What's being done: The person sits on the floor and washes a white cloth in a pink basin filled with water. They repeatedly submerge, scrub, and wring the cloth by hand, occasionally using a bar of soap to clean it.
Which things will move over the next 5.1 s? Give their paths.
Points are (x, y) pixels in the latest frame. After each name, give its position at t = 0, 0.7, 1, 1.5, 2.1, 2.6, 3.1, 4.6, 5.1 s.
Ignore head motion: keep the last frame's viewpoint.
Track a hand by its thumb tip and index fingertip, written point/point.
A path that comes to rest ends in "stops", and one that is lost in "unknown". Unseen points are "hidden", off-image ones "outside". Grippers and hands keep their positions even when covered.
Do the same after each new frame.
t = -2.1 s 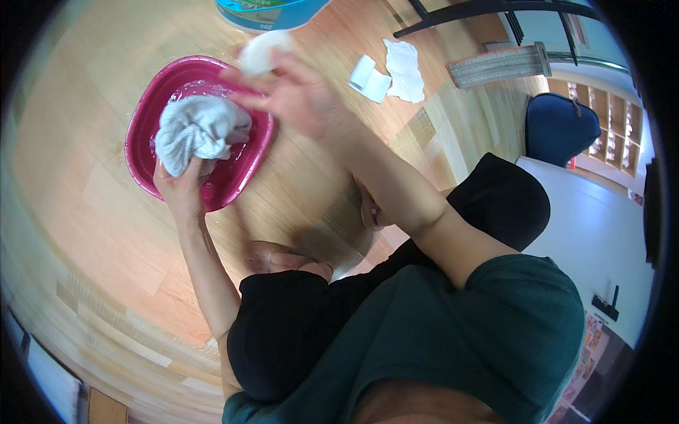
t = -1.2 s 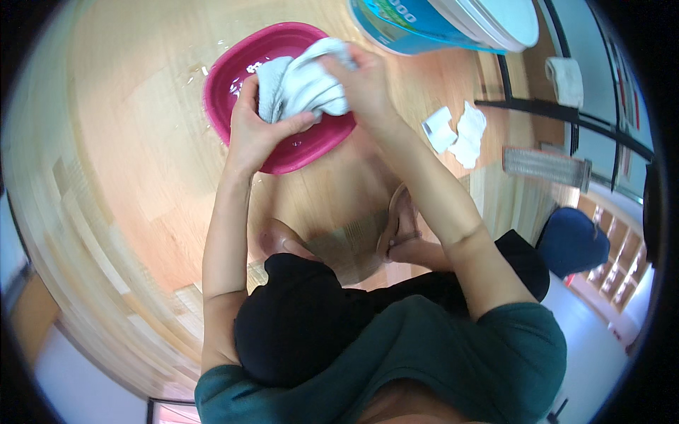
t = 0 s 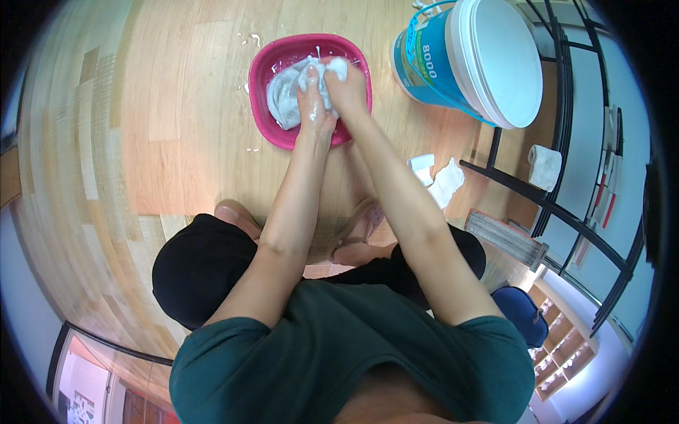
white cloth: (295, 90) (294, 94) (303, 92) (281, 95) (316, 90) (295, 90) (287, 89) (318, 75) (292, 97)
left hand: (306, 70)/(318, 67) (315, 84)/(329, 78) (324, 84)/(336, 78) (295, 90)/(309, 85) (317, 78)/(333, 71) (301, 71)/(321, 71) (303, 86)/(319, 76) (283, 81)/(284, 72) (294, 79)/(306, 74)
right hand: (321, 73)/(320, 66) (317, 81)/(321, 71) (326, 73)/(332, 61) (295, 105)/(290, 84) (343, 61)/(335, 67) (308, 116)/(310, 115) (307, 89)/(306, 74) (379, 60)/(380, 44) (300, 91)/(311, 83)

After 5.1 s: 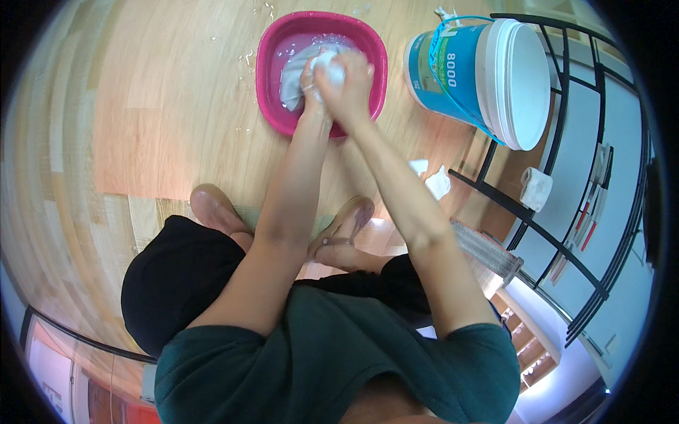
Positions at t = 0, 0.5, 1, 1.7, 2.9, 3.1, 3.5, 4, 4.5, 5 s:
white cloth: (308, 74) (306, 74) (310, 73) (324, 81) (303, 85) (320, 83) (344, 80) (354, 72) (342, 77) (322, 65)
left hand: (313, 56)/(326, 54) (331, 52)/(343, 52) (323, 59)/(338, 63) (311, 72)/(334, 61) (323, 69)/(333, 67) (333, 65)/(345, 69) (331, 53)/(340, 53) (323, 43)/(310, 40) (307, 43)/(284, 41) (328, 71)/(330, 65)
right hand: (321, 69)/(336, 64) (345, 52)/(337, 46) (327, 73)/(323, 60) (319, 109)/(331, 108) (330, 78)/(330, 69) (346, 68)/(345, 64) (379, 58)/(373, 59) (419, 64)/(403, 62) (369, 79)/(374, 67) (321, 87)/(330, 80)

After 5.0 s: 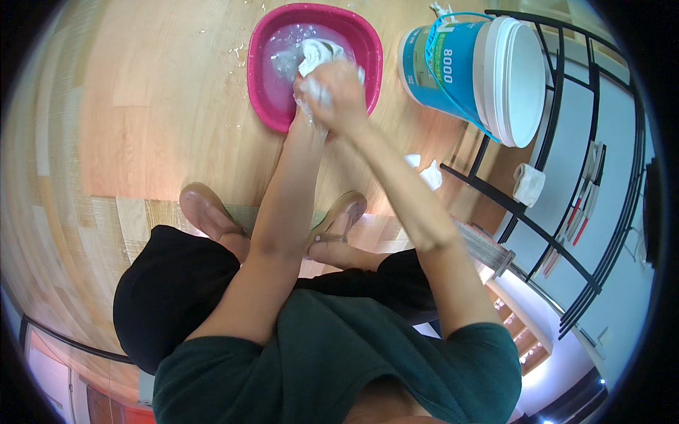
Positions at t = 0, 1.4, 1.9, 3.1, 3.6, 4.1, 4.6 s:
white cloth: (316, 58) (321, 72) (343, 62) (313, 59) (338, 62) (369, 68) (319, 59)
left hand: (322, 64)/(323, 58) (320, 66)/(329, 58) (308, 50)/(325, 35) (306, 53)/(324, 49) (319, 53)/(333, 49) (305, 74)/(296, 80) (324, 60)/(327, 55)
right hand: (315, 81)/(325, 73) (330, 69)/(333, 58) (385, 78)/(372, 72) (315, 67)/(321, 55) (351, 55)/(352, 47) (459, 53)/(442, 38) (330, 82)/(347, 66)

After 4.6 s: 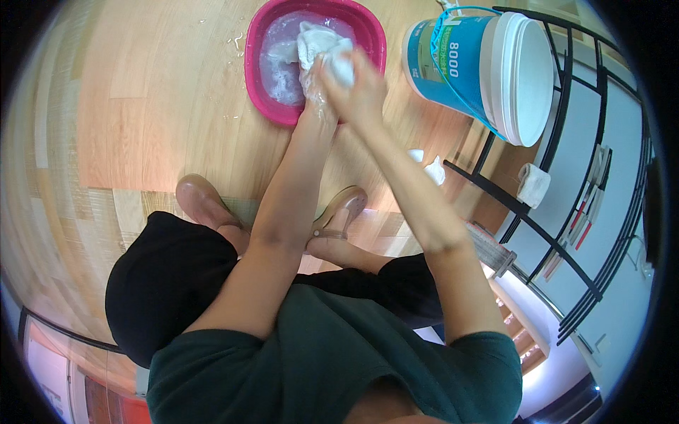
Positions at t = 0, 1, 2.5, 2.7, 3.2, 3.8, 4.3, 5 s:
white cloth: (320, 50) (327, 62) (329, 52) (326, 56) (325, 52) (321, 55) (306, 67) (322, 62)
left hand: (326, 51)/(330, 46) (294, 57)/(298, 50) (303, 29)/(318, 30) (312, 22)/(329, 26) (322, 38)/(322, 35) (313, 64)/(298, 33) (295, 91)/(294, 82) (305, 24)/(323, 34)
right hand: (331, 72)/(349, 56) (376, 44)/(377, 40) (326, 71)/(333, 38) (310, 82)/(324, 45) (324, 50)/(336, 44) (333, 69)/(346, 34) (328, 85)/(320, 74) (314, 85)/(327, 51)

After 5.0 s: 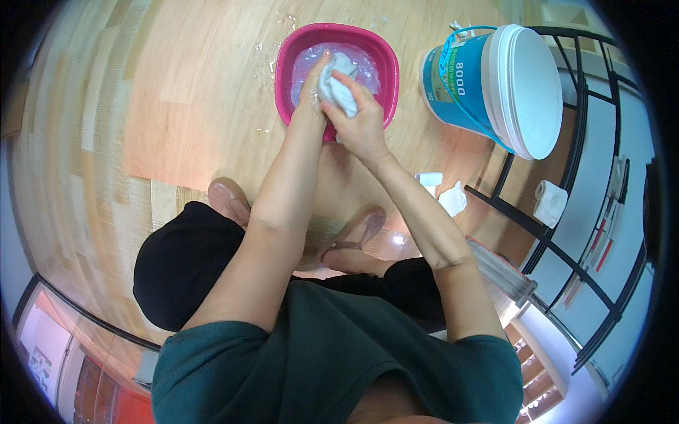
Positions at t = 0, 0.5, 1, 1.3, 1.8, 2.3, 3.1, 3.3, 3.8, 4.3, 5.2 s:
white cloth: (337, 84) (352, 75) (375, 83) (384, 82) (388, 83) (394, 89) (397, 90) (399, 93) (383, 68) (363, 77) (358, 78)
left hand: (324, 51)/(341, 60) (329, 52)/(343, 60) (329, 60)/(338, 71) (352, 82)/(340, 58) (386, 59)/(382, 39) (369, 37)/(369, 40) (319, 83)/(324, 76) (355, 66)/(378, 53) (331, 32)/(332, 38) (323, 47)/(340, 50) (312, 41)/(347, 46)
right hand: (326, 102)/(338, 73) (336, 75)/(350, 74) (433, 54)/(408, 49) (456, 49)/(421, 31) (453, 48)/(412, 32) (455, 60)/(420, 43) (468, 63)/(434, 45) (470, 56)/(426, 41) (451, 40)/(438, 40) (411, 49)/(408, 50) (417, 184)/(426, 180)

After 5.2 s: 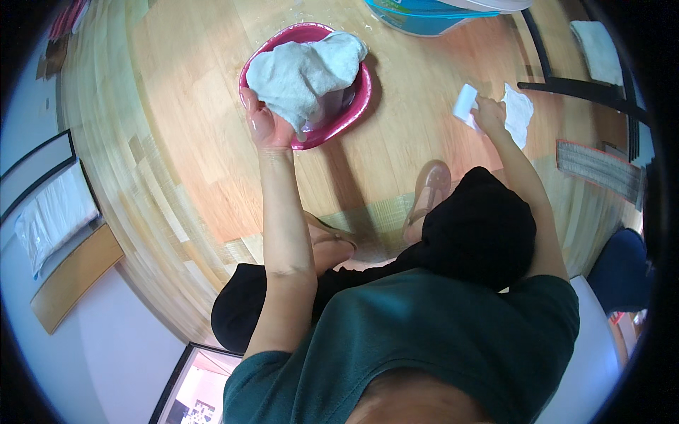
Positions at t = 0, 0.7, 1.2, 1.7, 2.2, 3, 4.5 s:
white cloth: (302, 76) (299, 64) (282, 57) (282, 82) (284, 65) (279, 90) (307, 78)
white bar of soap: hidden (295, 84) (251, 63) (271, 97) hidden hidden hidden
left hand: (242, 89)/(268, 65) (260, 75)/(275, 60) (226, 72)/(241, 47) (249, 91)/(260, 70) (264, 78)/(293, 62) (251, 83)/(265, 65) (273, 83)/(285, 60)
right hand: (471, 113)/(478, 102) (305, 89)/(293, 74) (312, 87)/(301, 98) (272, 68)/(287, 57) (286, 49)/(279, 54) (268, 94)/(269, 75) (289, 35)/(297, 38)

